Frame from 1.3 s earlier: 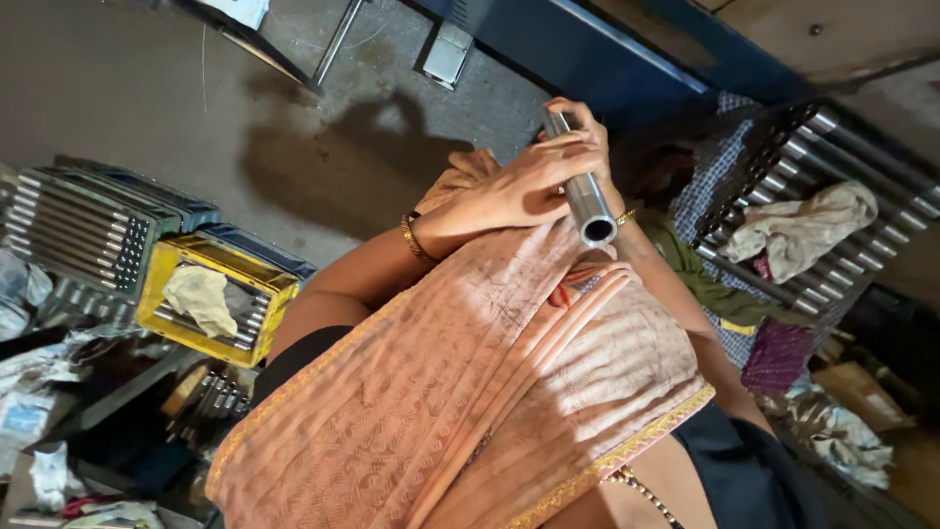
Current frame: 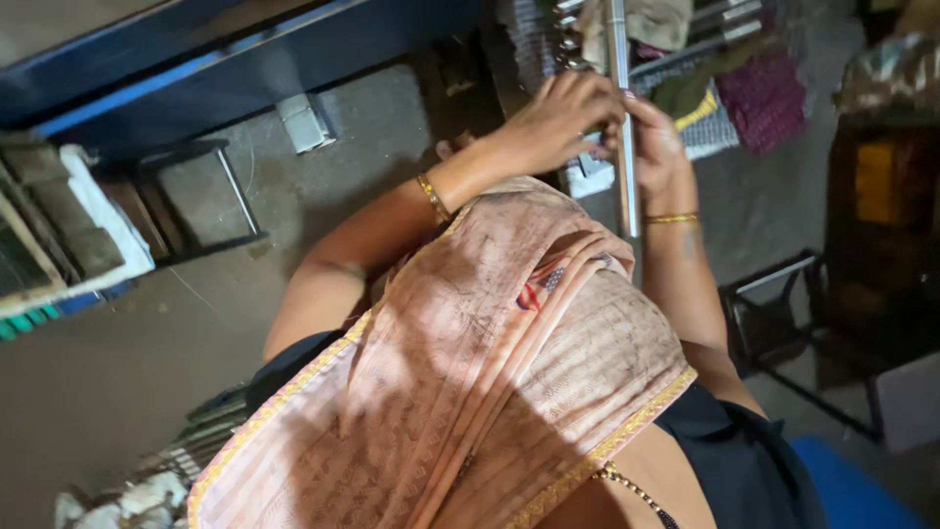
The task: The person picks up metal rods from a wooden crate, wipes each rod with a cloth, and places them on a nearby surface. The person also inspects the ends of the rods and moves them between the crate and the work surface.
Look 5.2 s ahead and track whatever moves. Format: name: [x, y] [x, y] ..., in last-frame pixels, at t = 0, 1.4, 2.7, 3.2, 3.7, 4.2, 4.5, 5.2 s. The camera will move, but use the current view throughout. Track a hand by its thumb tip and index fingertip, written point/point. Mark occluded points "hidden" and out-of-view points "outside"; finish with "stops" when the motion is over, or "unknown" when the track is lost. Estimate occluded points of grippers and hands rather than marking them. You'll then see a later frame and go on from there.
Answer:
shiny steel tube: [624, 118] [638, 150] [632, 161] [684, 167] [659, 158] [480, 108] [394, 109] [253, 186]
flat metal snap gauge: hidden hidden hidden [569, 161] [603, 147] hidden hidden hidden
left hand: [588, 146]/[612, 118] [612, 53]/[614, 87] [642, 68]/[637, 104] [599, 117]/[589, 133] [600, 131]/[607, 127] [482, 105]/[488, 89] [369, 98]/[376, 84] [223, 189]/[222, 182]
right hand: [626, 107]/[611, 98] [632, 184]/[639, 186] [628, 191]/[642, 186] [666, 195]/[666, 191] [641, 184]/[644, 183] [509, 145]/[504, 103] [431, 135]/[423, 109] [321, 178]/[313, 167]

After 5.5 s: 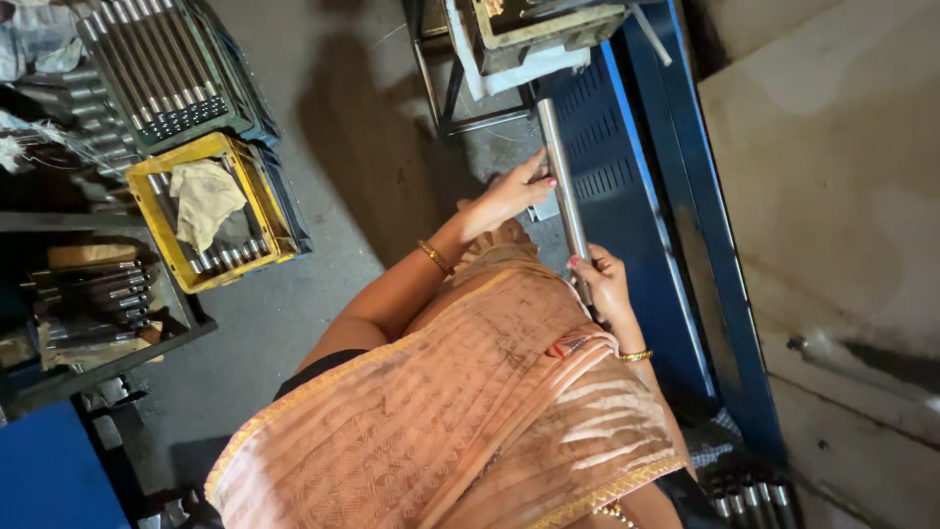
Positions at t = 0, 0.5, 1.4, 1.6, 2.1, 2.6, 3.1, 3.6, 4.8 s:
shiny steel tube: [566, 198] [551, 65] outside [487, 15] [488, 31] [489, 25] [498, 1] outside outside
left hand: [555, 184]/[553, 149] [519, 96]/[528, 89] [459, 72]/[459, 68] [458, 76]/[459, 72] [445, 88]/[446, 83] [425, 82]/[426, 80] [421, 68]/[420, 67] [450, 67]/[450, 59] [440, 65]/[440, 58]
right hand: [573, 259]/[571, 256] [568, 128]/[569, 122] [499, 35]/[513, 27] [497, 66]/[514, 56] [500, 69]/[512, 53] outside outside outside outside

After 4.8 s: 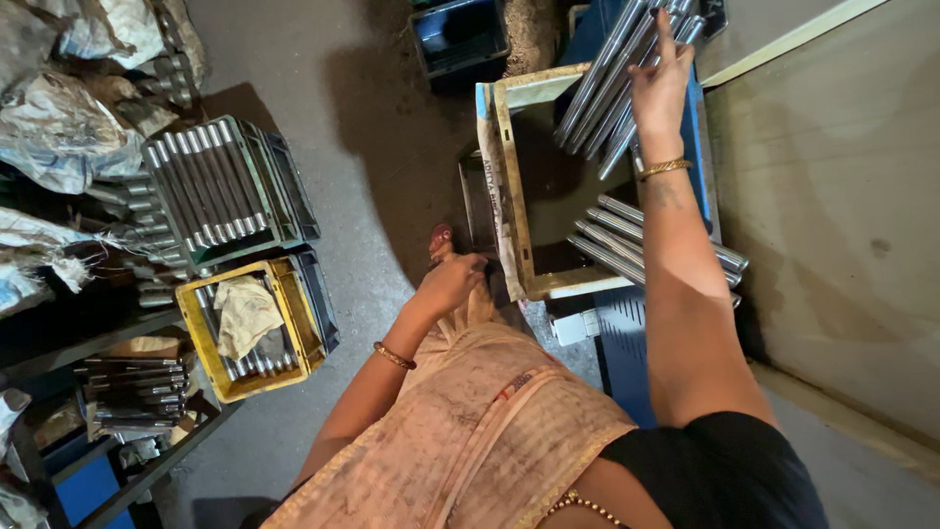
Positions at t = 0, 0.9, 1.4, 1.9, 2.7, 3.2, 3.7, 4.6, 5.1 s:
left hand: [482, 277]/[483, 262] [515, 290]/[514, 276] [550, 312]/[552, 297] [553, 318]/[555, 301] [507, 333]/[513, 317] [504, 376]/[511, 360] [565, 437]/[576, 431] outside outside
right hand: [634, 70]/[667, 7] [566, 265]/[572, 235] [575, 299]/[574, 262] [575, 288]/[573, 252] [584, 289]/[583, 248] [630, 380]/[650, 366] [688, 491]/[709, 494] outside outside

